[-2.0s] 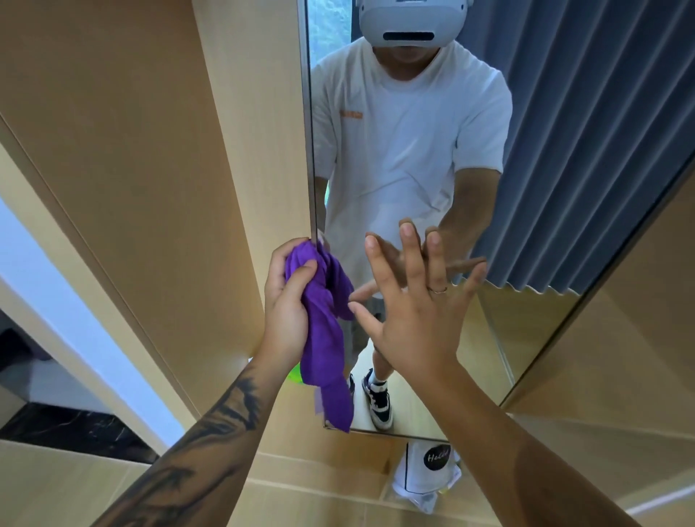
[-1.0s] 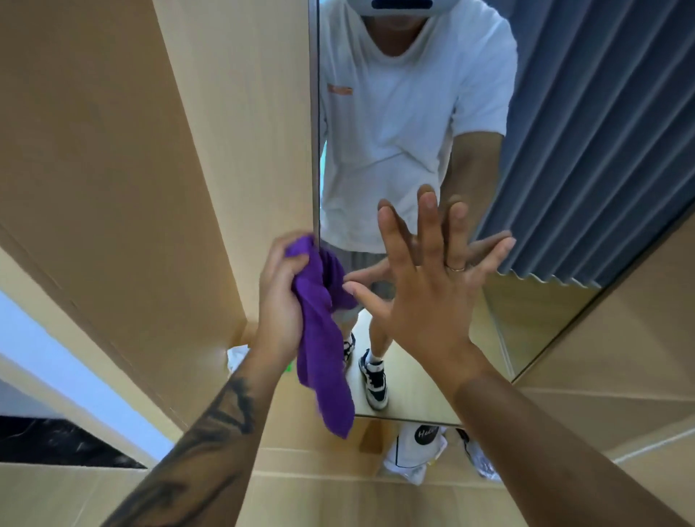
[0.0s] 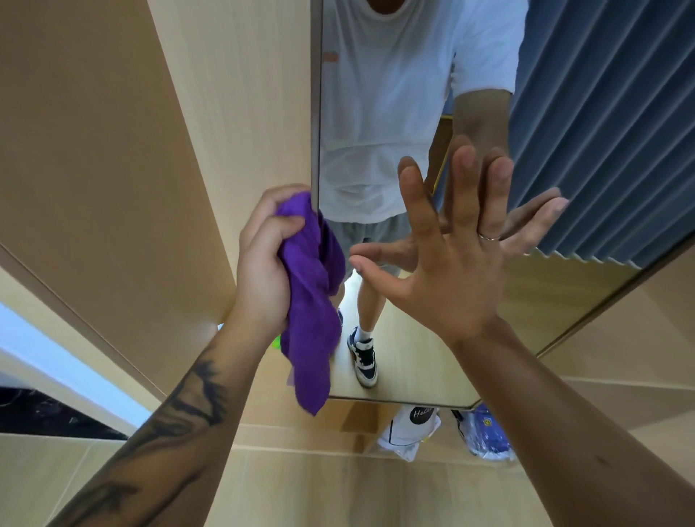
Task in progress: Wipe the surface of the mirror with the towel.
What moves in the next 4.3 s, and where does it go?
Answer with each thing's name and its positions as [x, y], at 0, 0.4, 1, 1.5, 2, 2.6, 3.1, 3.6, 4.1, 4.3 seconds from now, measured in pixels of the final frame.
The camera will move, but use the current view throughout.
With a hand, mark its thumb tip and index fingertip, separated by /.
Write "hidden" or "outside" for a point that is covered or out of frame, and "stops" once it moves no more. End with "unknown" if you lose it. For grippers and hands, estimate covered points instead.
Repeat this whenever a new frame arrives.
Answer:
purple towel: [309, 296] [304, 322] [307, 315] [308, 350] [311, 359] [312, 367] [321, 361] [319, 362] [320, 365] [325, 351]
left hand: [300, 224]/[318, 204] [306, 248]/[321, 233] [303, 251]/[318, 233] [304, 296]/[319, 285] [305, 306]/[320, 297] [303, 318]/[317, 305] [302, 313]/[313, 293] [306, 314]/[314, 298] [307, 319]/[311, 305] [304, 305]/[311, 290]
right hand: [353, 252]/[413, 169] [350, 249]/[412, 165] [349, 247]/[413, 168] [349, 246]/[408, 161] [352, 243]/[412, 165] [368, 292]/[416, 242] [353, 327]/[410, 284] [353, 350]/[404, 314] stops

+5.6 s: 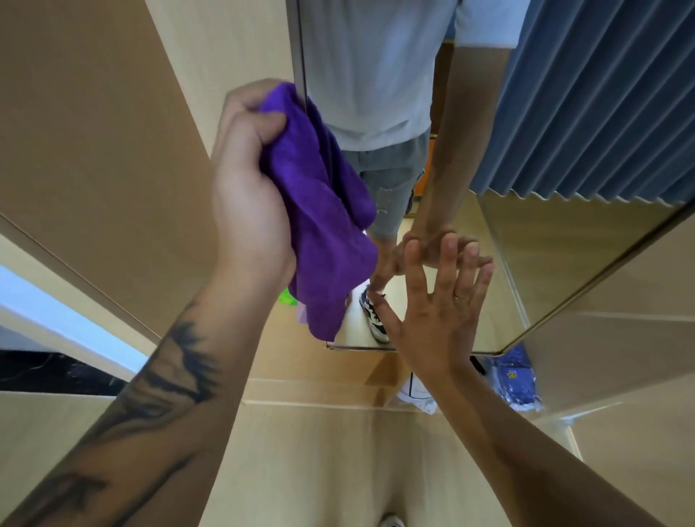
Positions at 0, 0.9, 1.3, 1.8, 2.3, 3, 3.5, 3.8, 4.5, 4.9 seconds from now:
purple towel: [318, 212] [318, 251] [326, 326] [325, 302] [325, 354] [326, 348] [332, 326] [328, 357] [324, 358] [326, 302]
left hand: [282, 130]/[301, 113] [288, 195]/[308, 179] [305, 276]/[318, 267] [300, 252]/[316, 240] [315, 298]/[329, 304] [312, 297]/[327, 293] [307, 275]/[322, 263] [314, 316]/[322, 305] [312, 317]/[322, 310] [301, 255]/[316, 242]

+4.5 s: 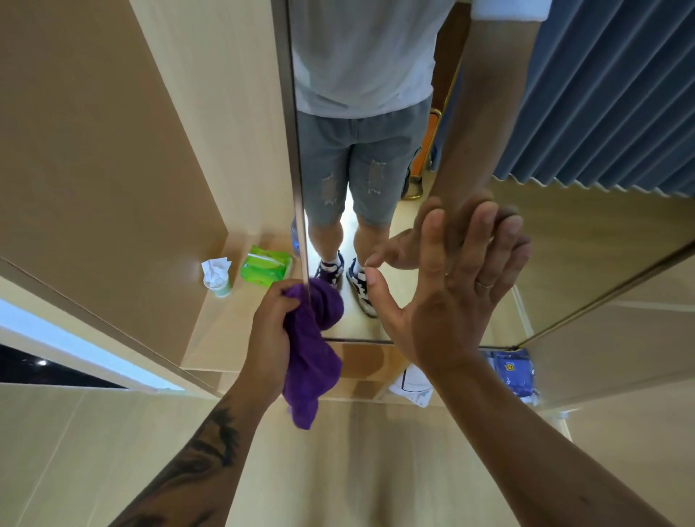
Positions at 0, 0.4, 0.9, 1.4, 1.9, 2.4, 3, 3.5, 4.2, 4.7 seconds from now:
purple towel: [308, 354] [313, 282] [315, 331] [319, 364] [317, 345] [317, 359] [317, 337] [313, 356] [313, 359] [317, 366]
left hand: [295, 303]/[308, 294] [278, 214]/[299, 197] [292, 267]/[305, 247] [305, 319]/[314, 292] [298, 281]/[308, 268] [299, 313]/[311, 290] [292, 268]/[308, 258] [303, 297]/[314, 290] [302, 297]/[314, 292] [306, 318]/[317, 308]
right hand: [370, 263]/[447, 209] [373, 254]/[445, 204] [378, 258]/[443, 197] [378, 260]/[452, 208] [386, 270]/[444, 216] [388, 273]/[440, 220] [390, 267]/[438, 222] [392, 267]/[442, 228] [392, 267]/[437, 228] [397, 276]/[434, 249]

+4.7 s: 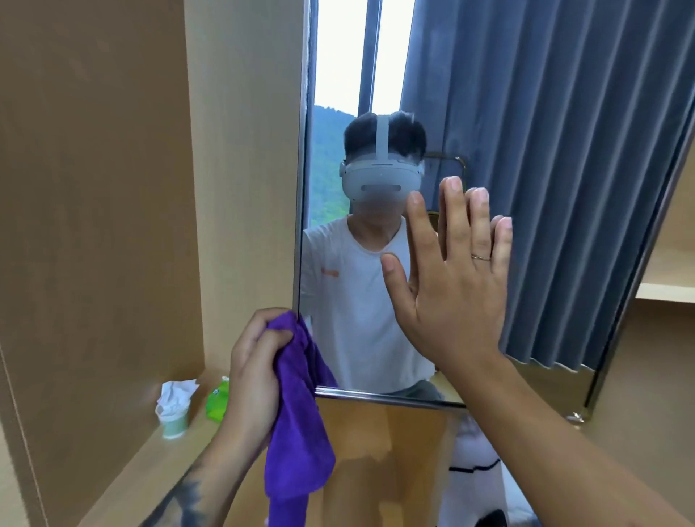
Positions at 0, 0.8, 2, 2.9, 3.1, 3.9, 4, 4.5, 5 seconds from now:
purple towel: [296, 424] [296, 446] [310, 477] [311, 474] [305, 491] [371, 524] [380, 526] [405, 501] [368, 522]
left hand: [289, 334]/[305, 327] [286, 361]/[302, 343] [289, 388]/[308, 386] [281, 388]/[298, 377] [292, 416]/[314, 402] [361, 477]/[359, 465] [380, 484]/[371, 472] [286, 312]/[272, 283] [292, 294]/[307, 286]
right hand: [397, 247]/[429, 191] [401, 246]/[433, 192] [400, 251]/[432, 195] [399, 249]/[431, 194] [400, 251]/[431, 195] outside/[374, 462] outside/[389, 450] [392, 473]/[428, 426] [388, 431]/[403, 424]

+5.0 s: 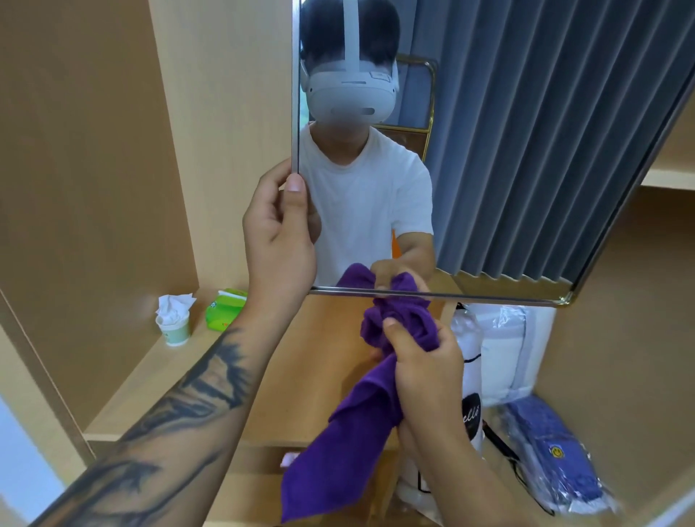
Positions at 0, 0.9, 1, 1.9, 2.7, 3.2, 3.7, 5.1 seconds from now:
purple towel: [369, 391] [346, 367] [314, 377] [297, 381] [332, 373] [274, 383] [259, 381] [488, 374]
left hand: [290, 181]/[306, 176] [294, 189]/[314, 196] [294, 190]/[310, 193] [293, 201]/[313, 208] [293, 199]/[311, 207] [296, 194]/[309, 204] [295, 197]/[304, 213] [293, 198]/[311, 216]
right hand: [388, 319]/[402, 313] [365, 309]/[398, 303] [326, 309]/[357, 303] [308, 310]/[340, 305] [352, 307]/[375, 308] [288, 302]/[290, 290] [275, 301]/[285, 291] [511, 321]/[542, 334]

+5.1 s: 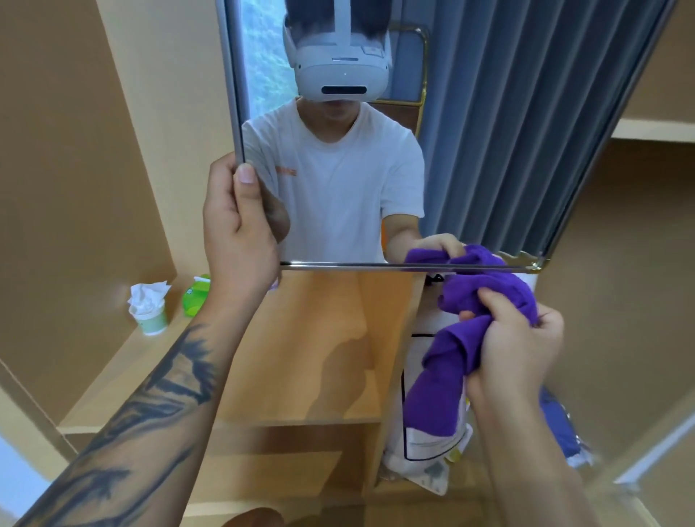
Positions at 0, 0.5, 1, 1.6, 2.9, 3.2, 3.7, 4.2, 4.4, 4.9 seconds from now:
purple towel: [458, 342] [435, 328] [378, 344] [436, 341] [498, 325] [478, 323] [553, 285] [562, 285] [541, 330] [544, 323]
left hand: [239, 166]/[260, 185] [244, 176]/[263, 192] [240, 177]/[262, 193] [242, 178]/[261, 199] [241, 172]/[259, 196] [241, 176]/[261, 201] [242, 170]/[263, 186] [419, 176]/[435, 83] [490, 205]/[523, 121] [505, 217]/[514, 127]
right hand: [480, 287]/[511, 299] [450, 277]/[480, 285] [410, 281]/[442, 294] [454, 280]/[485, 288] [527, 282]/[548, 252] [502, 283]/[511, 265] [558, 283]/[585, 233] [575, 246]/[603, 184] [553, 275]/[573, 224] [553, 265]/[574, 220]

